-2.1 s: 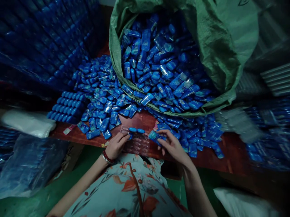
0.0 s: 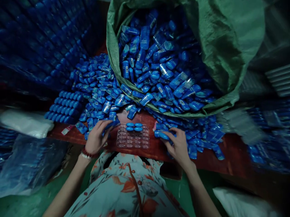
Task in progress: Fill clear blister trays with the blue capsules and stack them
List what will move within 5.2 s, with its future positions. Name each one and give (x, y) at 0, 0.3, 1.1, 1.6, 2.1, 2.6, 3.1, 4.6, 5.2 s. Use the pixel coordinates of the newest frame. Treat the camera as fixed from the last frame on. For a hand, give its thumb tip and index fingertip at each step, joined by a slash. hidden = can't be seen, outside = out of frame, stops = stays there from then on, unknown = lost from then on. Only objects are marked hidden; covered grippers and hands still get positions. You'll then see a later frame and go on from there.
blue capsule bottle: (111, 124) (124, 136) (127, 132) stops
blue capsule bottle: (162, 134) (146, 136) (136, 133) stops
blue capsule bottle: hidden hidden hidden (105, 136) (117, 140) (127, 136) stops
blue capsule bottle: hidden hidden hidden (158, 134) (151, 138) (136, 138) (135, 135) stops
blue capsule bottle: hidden hidden hidden hidden hidden hidden hidden (121, 146) (129, 144)
left hand: (112, 128)/(115, 122) (120, 142)/(125, 136) (128, 137)/(134, 132) (105, 129)/(99, 124) (114, 145)/(117, 137) (127, 142)/(133, 137) (118, 132)/(121, 124) (116, 152)/(118, 148) (127, 149)/(130, 145)
right hand: (163, 137)/(160, 132) (142, 140)/(145, 134) (139, 137)/(134, 132) (161, 137)/(158, 131) (153, 140)/(151, 135) (143, 141)/(138, 136) (138, 140)/(133, 134) (145, 147)/(140, 143) (146, 150)/(140, 147)

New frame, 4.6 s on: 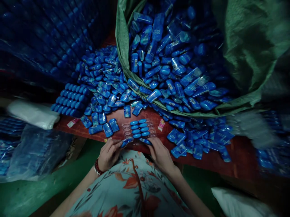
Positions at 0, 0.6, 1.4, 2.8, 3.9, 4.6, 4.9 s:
blue capsule bottle: (126, 142) (134, 140) (133, 136) (132, 133) stops
blue capsule bottle: (145, 142) (144, 141) (141, 138) (141, 134) stops
blue capsule bottle: (114, 125) (114, 125) (114, 125) (122, 136) (132, 141) (131, 138) (131, 138)
blue capsule bottle: hidden hidden hidden (150, 143) (140, 140) stops
left hand: (121, 147)/(123, 144) (132, 145)/(135, 142) (132, 139)/(137, 135) (122, 140)/(122, 133) (130, 142)/(135, 138) (114, 138)/(113, 127) (111, 136)/(113, 126)
right hand: (150, 145)/(145, 140) (151, 147)/(144, 144) (144, 141)/(140, 134) (156, 148)/(154, 142) (137, 149)/(135, 142) (147, 140)/(143, 135) (183, 141)/(178, 132)

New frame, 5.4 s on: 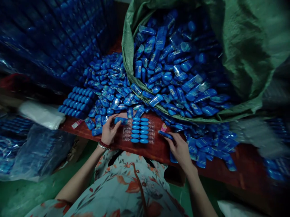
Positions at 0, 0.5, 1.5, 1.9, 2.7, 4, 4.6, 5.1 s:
blue capsule bottle: (121, 121) (122, 124) (127, 119) (127, 119) (123, 122) stops
blue capsule bottle: (165, 135) (157, 123) (157, 120) (164, 125) (140, 114) (147, 124) stops
blue capsule bottle: hidden hidden hidden (99, 131) (99, 131) (99, 131) (113, 130) (122, 126)
blue capsule bottle: hidden hidden hidden hidden hidden (159, 124) (158, 132) (148, 130)
left hand: (121, 121)/(120, 115) (120, 127)/(121, 121) (128, 120)/(133, 119) (127, 121)/(132, 117) (138, 135)/(139, 121) (100, 129)/(94, 129) (110, 132)/(113, 127) (120, 130)/(126, 125)
right hand: (167, 137)/(167, 134) (160, 125)/(158, 122) (160, 121)/(160, 118) (166, 127)/(166, 123) (141, 117)/(142, 112) (161, 127)/(163, 122) (159, 135)/(157, 128) (150, 132)/(144, 128)

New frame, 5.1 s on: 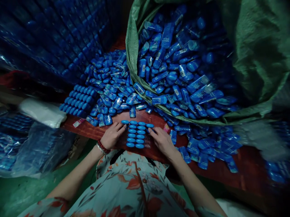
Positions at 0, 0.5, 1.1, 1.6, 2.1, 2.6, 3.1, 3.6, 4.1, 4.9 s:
blue capsule bottle: hidden hidden (111, 120) (107, 123) (121, 131) (121, 131) (123, 129) stops
blue capsule bottle: hidden hidden (171, 138) (150, 135) (149, 134) (148, 133) stops
blue capsule bottle: hidden hidden hidden hidden hidden hidden (106, 119) (111, 132) (121, 134) hidden
blue capsule bottle: hidden hidden hidden hidden hidden hidden (179, 129) (164, 132) (152, 139) hidden
left hand: (122, 130)/(128, 125) (113, 128)/(115, 120) (114, 123)/(111, 116) (109, 124)/(108, 119) (118, 134)/(124, 129) (119, 133)/(124, 126) (107, 122)/(103, 112) (115, 134)/(111, 131) (118, 138)/(125, 133) (133, 126)/(135, 114)
right hand: (152, 133)/(146, 129) (162, 137)/(163, 127) (170, 138)/(171, 136) (156, 138)/(149, 135) (153, 137)/(148, 135) (149, 135)/(145, 130) (182, 134)/(184, 127) (164, 133)/(164, 129) (157, 144)/(153, 138) (148, 132)/(150, 120)

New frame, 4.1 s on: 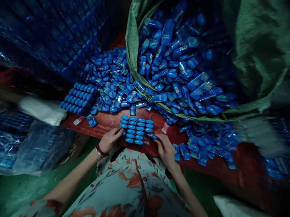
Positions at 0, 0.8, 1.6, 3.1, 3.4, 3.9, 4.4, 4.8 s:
blue capsule bottle: (92, 121) (92, 121) (94, 122) (122, 133) stops
blue capsule bottle: hidden (182, 149) (186, 152) (150, 137) stops
blue capsule bottle: hidden hidden hidden hidden (96, 110) (107, 130) (107, 130) (107, 134)
blue capsule bottle: hidden hidden hidden hidden hidden (183, 149) (167, 140) (160, 145)
left hand: (119, 135)/(126, 131) (134, 123)/(136, 111) (101, 128)/(99, 121) (119, 134)/(124, 129) (103, 117)/(99, 108) (114, 143)/(112, 132) (113, 138)/(113, 130) (110, 142)/(111, 135)
right hand: (157, 141)/(154, 135) (148, 129)/(151, 117) (184, 160)/(186, 154) (151, 141)/(146, 134) (175, 147)/(176, 140) (182, 151)/(185, 146) (167, 142)/(170, 138) (163, 147)/(164, 142)

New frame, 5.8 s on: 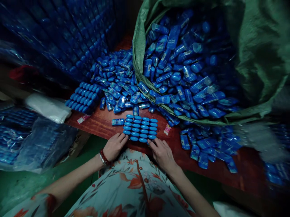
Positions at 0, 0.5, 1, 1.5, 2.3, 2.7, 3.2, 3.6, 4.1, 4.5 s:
clear blister tray: (140, 129) (140, 129) (142, 128) (75, 99) (78, 93) (79, 96) (76, 95) (77, 95) (83, 84) (83, 84)
left hand: (124, 140)/(129, 137) (135, 140)/(131, 123) (130, 130)/(126, 117) (58, 117)/(49, 109) (68, 105)/(57, 107) (89, 111)/(75, 116) (92, 105)/(66, 112) (91, 104)/(68, 110) (96, 98)/(79, 104) (96, 109)/(82, 107)
right hand: (153, 145)/(147, 140) (145, 134)/(151, 120) unknown

